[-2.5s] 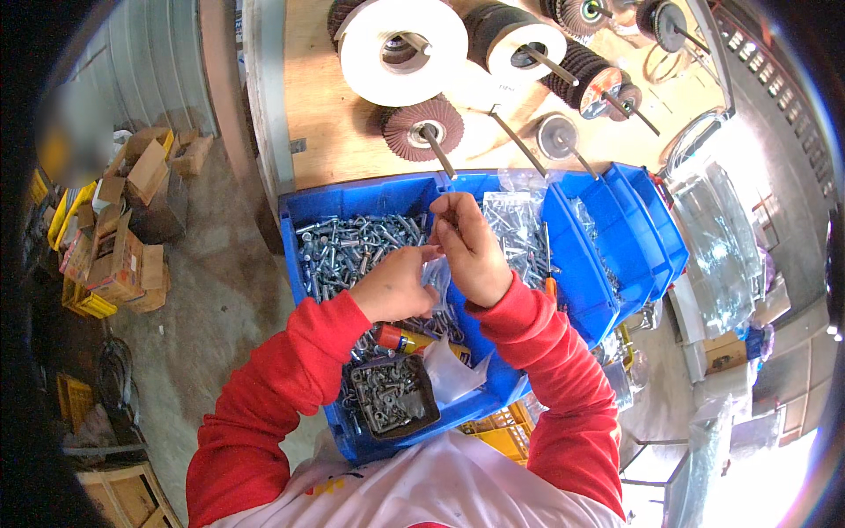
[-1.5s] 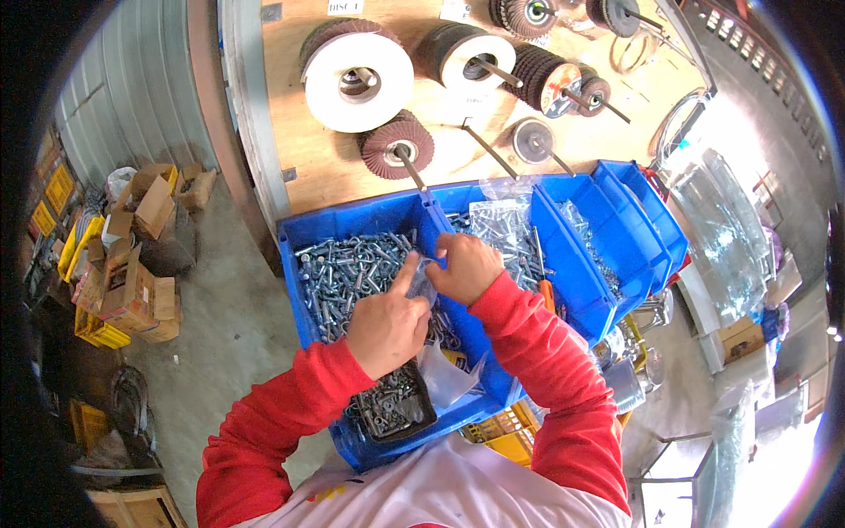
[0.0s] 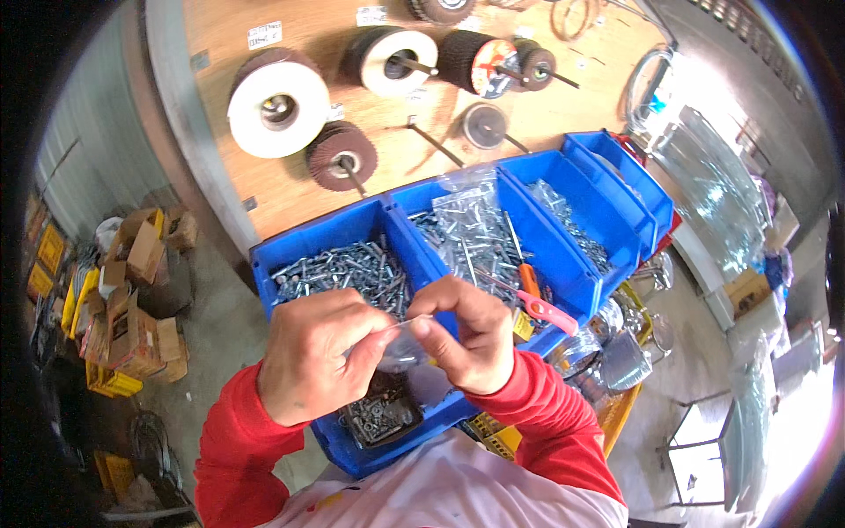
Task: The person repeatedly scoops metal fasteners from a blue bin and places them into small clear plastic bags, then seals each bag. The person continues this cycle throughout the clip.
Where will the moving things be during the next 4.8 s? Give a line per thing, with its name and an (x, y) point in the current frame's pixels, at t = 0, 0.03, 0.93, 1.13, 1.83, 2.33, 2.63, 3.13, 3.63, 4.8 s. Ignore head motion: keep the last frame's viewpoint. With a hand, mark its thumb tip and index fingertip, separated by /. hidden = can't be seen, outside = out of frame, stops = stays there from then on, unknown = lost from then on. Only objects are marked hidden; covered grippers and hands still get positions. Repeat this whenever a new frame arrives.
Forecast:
clear zip bag of fasteners: (403, 347) (404, 352) (497, 351) (506, 280) (469, 217) stops
stack of empty clear zip bags: (429, 383) (429, 383) (429, 383) (429, 383) (426, 379) (433, 370) (431, 365) (424, 366) (406, 367) (469, 347)
left hand: (393, 333)/(383, 328) (396, 336)/(385, 333) (514, 307)/(503, 312) (511, 239)/(505, 258) (405, 360)/(416, 344) (412, 356)/(405, 355) (417, 330)/(412, 332) (415, 346)/(419, 322) (409, 336)/(413, 313) (430, 344)/(428, 308)
right hand: (414, 323)/(417, 322) (415, 325)/(419, 324) (567, 321)/(554, 325) (561, 240)/(548, 251) (454, 398)/(459, 369) (450, 371)/(460, 372) (446, 371)/(448, 335) (446, 364)/(447, 324) (412, 382)/(416, 358) (510, 343)/(501, 341)

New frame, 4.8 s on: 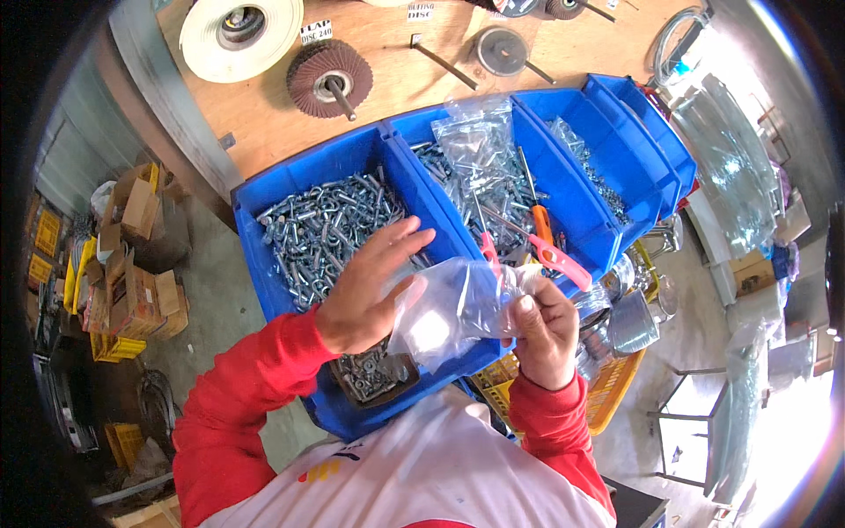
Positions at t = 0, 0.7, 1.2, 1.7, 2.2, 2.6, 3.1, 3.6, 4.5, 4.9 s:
stack of empty clear zip bags: (475, 301) (430, 319) (423, 344) (424, 331) (414, 313) stops
small clear zip bag: (425, 317) (414, 251) (376, 259) (354, 260) (302, 226) (304, 261) (325, 233) (325, 239) (291, 229) (345, 216)
silver metal bolt: hidden hidden hidden hidden hidden hidden (340, 231) (306, 200) hidden hidden
left hand: (430, 294)/(429, 251) (428, 323)/(405, 288) (391, 304)/(389, 304) (368, 289)/(353, 296) (297, 258)/(302, 224) (305, 280)/(303, 255) (336, 253)/(335, 232) (340, 254)/(338, 227) (305, 248)/(298, 240) (361, 222)/(350, 209)
right hand: (522, 300)/(512, 296) (432, 274)/(446, 299) (393, 311)/(408, 305) (402, 287)/(411, 295) (331, 259)/(351, 258) (326, 221)/(327, 212) (338, 240)/(331, 230) (303, 218)/(310, 210) (374, 198)/(374, 198) (352, 191)/(356, 190)

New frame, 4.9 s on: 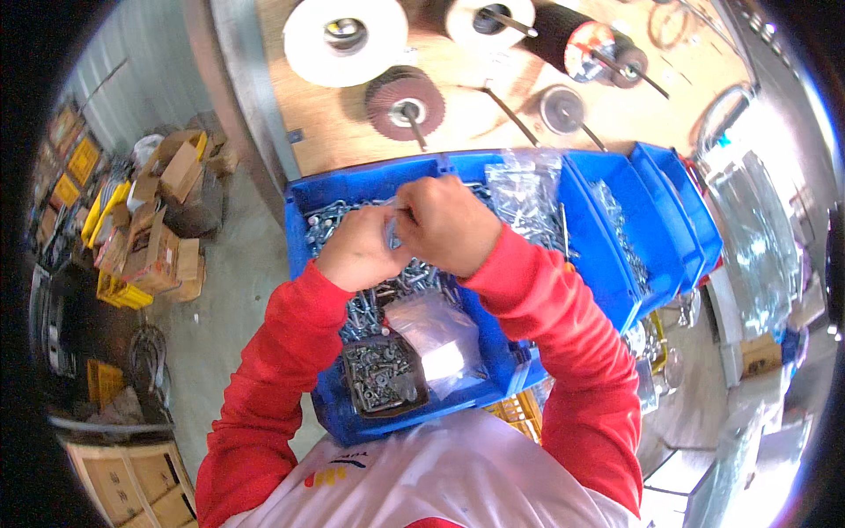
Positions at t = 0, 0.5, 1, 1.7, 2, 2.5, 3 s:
small clear zip bag: (392, 235) (399, 228) (408, 240) (409, 239) (409, 239) (423, 239) (402, 245)
short silver metal fastener: hidden hidden hidden hidden (506, 204) (438, 215) hidden
left hand: (406, 244)/(398, 230) (412, 238)/(408, 214) (409, 247)/(411, 223) (411, 248)/(411, 222) (421, 255)/(417, 225) (432, 254)/(445, 214) (410, 267)/(415, 229)
right hand: (406, 214)/(410, 214) (555, 212)/(551, 213) (479, 252)/(479, 242) (464, 232)/(471, 228) (492, 203)/(497, 206) (428, 230)/(430, 222) (565, 222)/(565, 214)

